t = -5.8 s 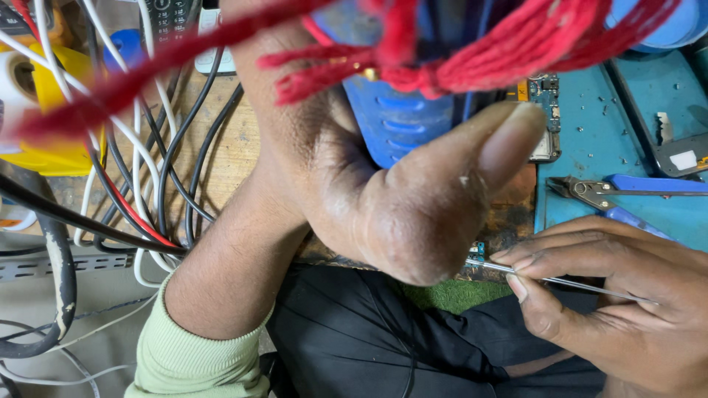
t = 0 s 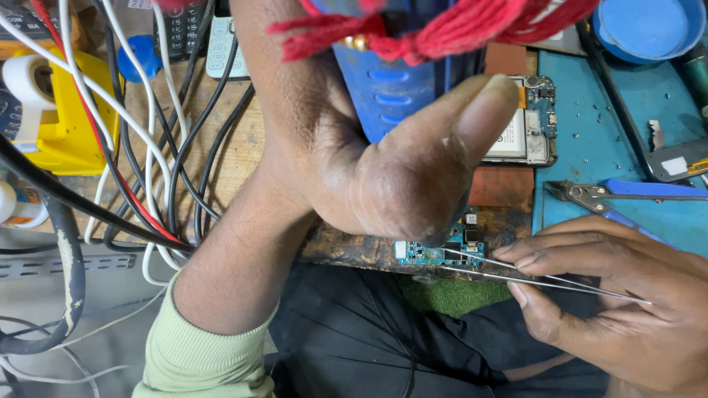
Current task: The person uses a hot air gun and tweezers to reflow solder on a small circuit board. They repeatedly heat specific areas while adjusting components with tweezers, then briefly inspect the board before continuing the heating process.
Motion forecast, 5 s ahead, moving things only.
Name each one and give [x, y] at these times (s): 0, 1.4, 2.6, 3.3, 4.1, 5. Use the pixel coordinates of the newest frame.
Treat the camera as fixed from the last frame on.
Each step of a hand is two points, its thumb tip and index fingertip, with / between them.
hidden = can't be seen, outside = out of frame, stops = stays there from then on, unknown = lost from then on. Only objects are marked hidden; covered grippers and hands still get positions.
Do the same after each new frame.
blue hot air gun with red thread: hidden outside [367, 135] [417, 70] [414, 75] [179, 265]
metal tweezers: [548, 279] [611, 277] [572, 246] [571, 250] [568, 256] [578, 254]
right hand: [515, 287]/[530, 253] [576, 272]/[599, 247] [530, 246]/[536, 230] [520, 241]/[537, 227] [522, 249]/[541, 231] [536, 242]/[550, 231]

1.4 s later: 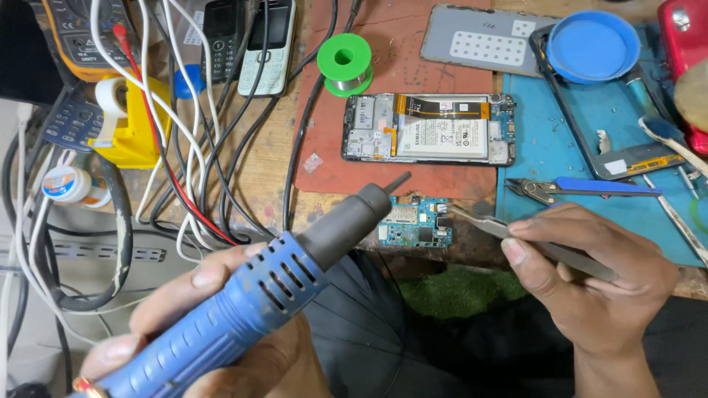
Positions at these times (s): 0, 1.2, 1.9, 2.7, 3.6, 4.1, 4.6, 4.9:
blue hot air gun with red thread: [216, 326] [307, 106] [348, 72] [343, 75] [195, 175] [293, 90] [296, 112] [309, 111]
metal tweezers: [537, 244] [498, 215] [493, 216] [495, 223] [505, 222] [501, 224] [523, 224] [507, 244]
left hand: [244, 288]/[181, 285] [313, 101]/[298, 59] [384, 75]/[352, 33] [380, 88]/[345, 29] [186, 189]/[182, 111] [321, 76]/[282, 36] [332, 95]/[285, 49] [344, 113]/[290, 65]
right hand: [510, 242]/[528, 221] [466, 216]/[475, 205] [456, 210]/[472, 200] [461, 218]/[478, 205] [472, 214]/[486, 206] [466, 215]/[484, 204] [491, 215]/[510, 206] [489, 235]/[505, 217]

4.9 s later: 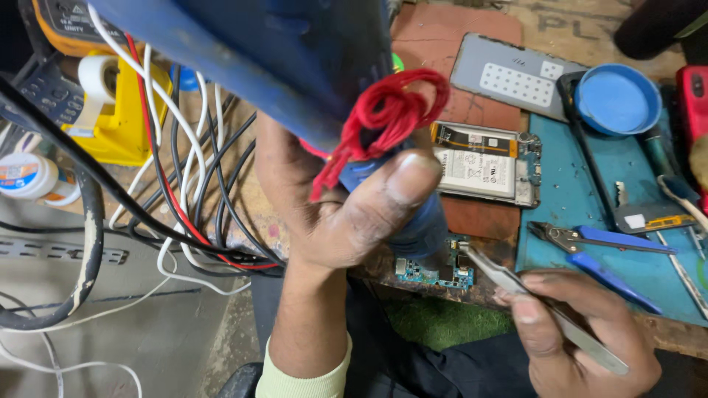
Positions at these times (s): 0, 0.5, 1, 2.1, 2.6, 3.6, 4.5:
blue hot air gun with red thread: [371, 155] [331, 174] [346, 192] [332, 195] [296, 210] [323, 208] [314, 220]
metal tweezers: [542, 307] [523, 322] [532, 334] [531, 333] [515, 326] [534, 342] [528, 339]
left hand: [418, 165]/[352, 97] [358, 184]/[352, 120] [384, 186]/[340, 130] [367, 185]/[325, 136] [304, 212]/[304, 163] [352, 206]/[306, 134] [322, 230]/[290, 153]
right hand: [523, 295]/[539, 277] [487, 310]/[507, 285] [481, 317]/[499, 296] [486, 318]/[501, 296] [475, 313]/[494, 291] [482, 322]/[501, 305] [480, 325]/[499, 305]

